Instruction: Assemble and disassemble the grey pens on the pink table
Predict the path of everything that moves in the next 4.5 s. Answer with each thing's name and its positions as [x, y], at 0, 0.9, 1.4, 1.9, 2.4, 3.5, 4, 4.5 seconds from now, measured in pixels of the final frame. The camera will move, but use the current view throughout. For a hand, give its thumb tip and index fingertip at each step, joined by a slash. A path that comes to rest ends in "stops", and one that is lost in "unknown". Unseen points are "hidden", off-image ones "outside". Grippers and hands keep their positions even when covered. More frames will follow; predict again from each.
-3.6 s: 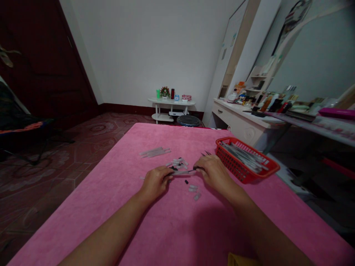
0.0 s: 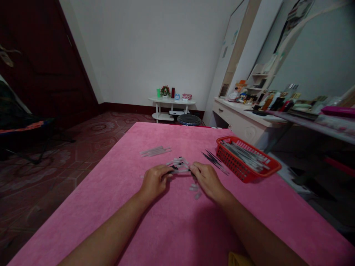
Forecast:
grey pen: [177, 171] [177, 171] [177, 171] [179, 172] [210, 147] hidden hidden hidden
grey pen: [161, 179] [161, 179] [161, 179] [161, 179] [161, 179] [163, 171] [166, 174] [166, 168]
left hand: [171, 174]/[176, 171] [172, 174]/[176, 171] [172, 175]/[176, 172] [172, 176]/[177, 172] [166, 165]/[168, 156] [168, 172]/[170, 172] [172, 175]/[175, 174] [169, 170]/[172, 166]
right hand: [190, 167]/[192, 175] [189, 169]/[192, 177] [190, 170]/[191, 174] [190, 168]/[192, 178] [217, 150]/[215, 151] [198, 174]/[194, 174] [214, 165]/[214, 161] [214, 164]/[212, 164]

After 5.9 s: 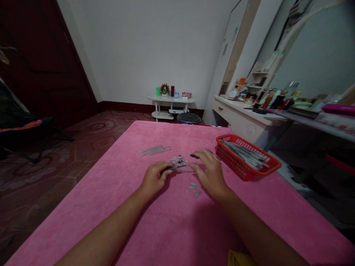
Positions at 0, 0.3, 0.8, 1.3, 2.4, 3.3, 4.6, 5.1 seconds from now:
grey pen: [166, 168] [156, 160] [163, 165] [167, 164] [169, 167] [169, 170] [170, 172] [171, 171]
left hand: [171, 170]/[175, 167] [158, 159]/[160, 155] [166, 165]/[169, 163] [165, 164]/[168, 162] [171, 170]/[173, 167] [171, 173]/[175, 169] [172, 173]/[177, 171] [173, 173]/[177, 171]
right hand: [192, 163]/[190, 160] [196, 177]/[191, 177] [194, 181]/[191, 181] [182, 166]/[178, 165] [182, 167]/[179, 164] [182, 170]/[178, 169] [180, 168]/[180, 174] [180, 170]/[181, 176]

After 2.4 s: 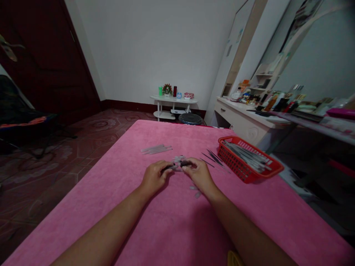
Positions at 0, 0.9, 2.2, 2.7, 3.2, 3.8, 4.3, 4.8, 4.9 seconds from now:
grey pen: [171, 167] [170, 170] [172, 172] [173, 171] [173, 171] [174, 171] [174, 171] [176, 173] [181, 165]
left hand: [172, 169]/[175, 167] [172, 172]/[176, 169] [174, 172]/[178, 171] [174, 172]/[179, 171] [175, 172]/[179, 172] [176, 173]/[180, 172] [175, 174]/[180, 171] [177, 175]/[179, 170] [173, 170]/[174, 162]
right hand: [184, 167]/[180, 164] [183, 170]/[179, 169] [182, 168]/[181, 173] [182, 170]/[182, 176] [182, 170]/[182, 173] [183, 169]/[183, 176] [182, 170]/[182, 178] [183, 174]/[180, 176] [191, 167]/[188, 167]

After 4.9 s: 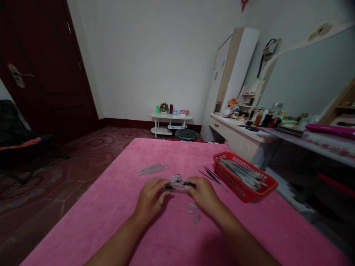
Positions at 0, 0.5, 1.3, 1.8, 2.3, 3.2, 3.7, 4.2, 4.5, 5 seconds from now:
grey pen: [177, 185] [236, 162] [234, 164] [233, 165] [233, 167] hidden hidden hidden hidden hidden
grey pen: hidden hidden hidden hidden hidden hidden hidden [233, 168] [225, 158] [193, 180]
right hand: [188, 187]/[184, 188] [246, 164]/[248, 163] [242, 166]/[245, 164] [241, 166]/[244, 165] [238, 170]/[242, 169] [238, 172]/[241, 171] [238, 172]/[239, 170] [239, 173]/[239, 170] [231, 165]/[229, 162] [206, 184]/[202, 184]

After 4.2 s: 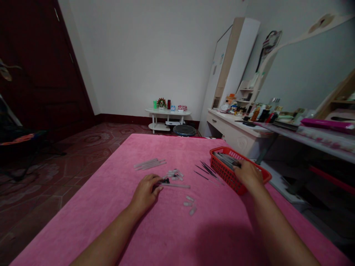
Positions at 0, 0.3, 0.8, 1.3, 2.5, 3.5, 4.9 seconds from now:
grey pen: [229, 162] [221, 152] [189, 174] [184, 178] [176, 178] [176, 179] [176, 184]
left hand: [161, 186]/[165, 181] [161, 186]/[165, 181] [160, 184]/[165, 180] [158, 185]/[159, 179] [155, 173]/[153, 169] [158, 174]/[158, 191] [161, 183]/[156, 192]
right hand: [234, 166]/[234, 164] [227, 159]/[225, 156] [201, 178]/[198, 178] [193, 182]/[192, 183] [187, 183]/[184, 183] [187, 182]/[182, 180] [190, 185]/[187, 188]

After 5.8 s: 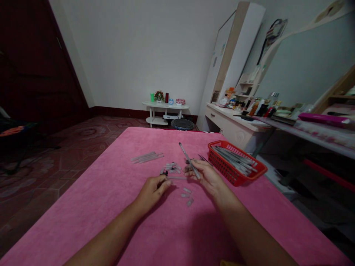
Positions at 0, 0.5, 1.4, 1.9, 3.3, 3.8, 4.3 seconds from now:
grey pen: [189, 160] [227, 151] hidden hidden hidden hidden hidden
bunch of translucent pen barrels: [147, 157] [147, 157] [151, 155] [147, 168] [154, 158] [153, 162] [151, 165]
clear pen cap: [168, 183] [173, 190] [174, 195] stops
left hand: [171, 181]/[168, 191] [174, 192]/[176, 194] [153, 158]/[153, 154] [151, 170]/[149, 171] [155, 161]/[160, 155] [153, 164]/[158, 160] [154, 167]/[154, 160]
right hand: [189, 159]/[186, 164] [234, 154]/[231, 153] [196, 168]/[193, 164] [191, 170]/[188, 169] [175, 150]/[177, 145] [176, 152]/[176, 147] [185, 150]/[182, 148]

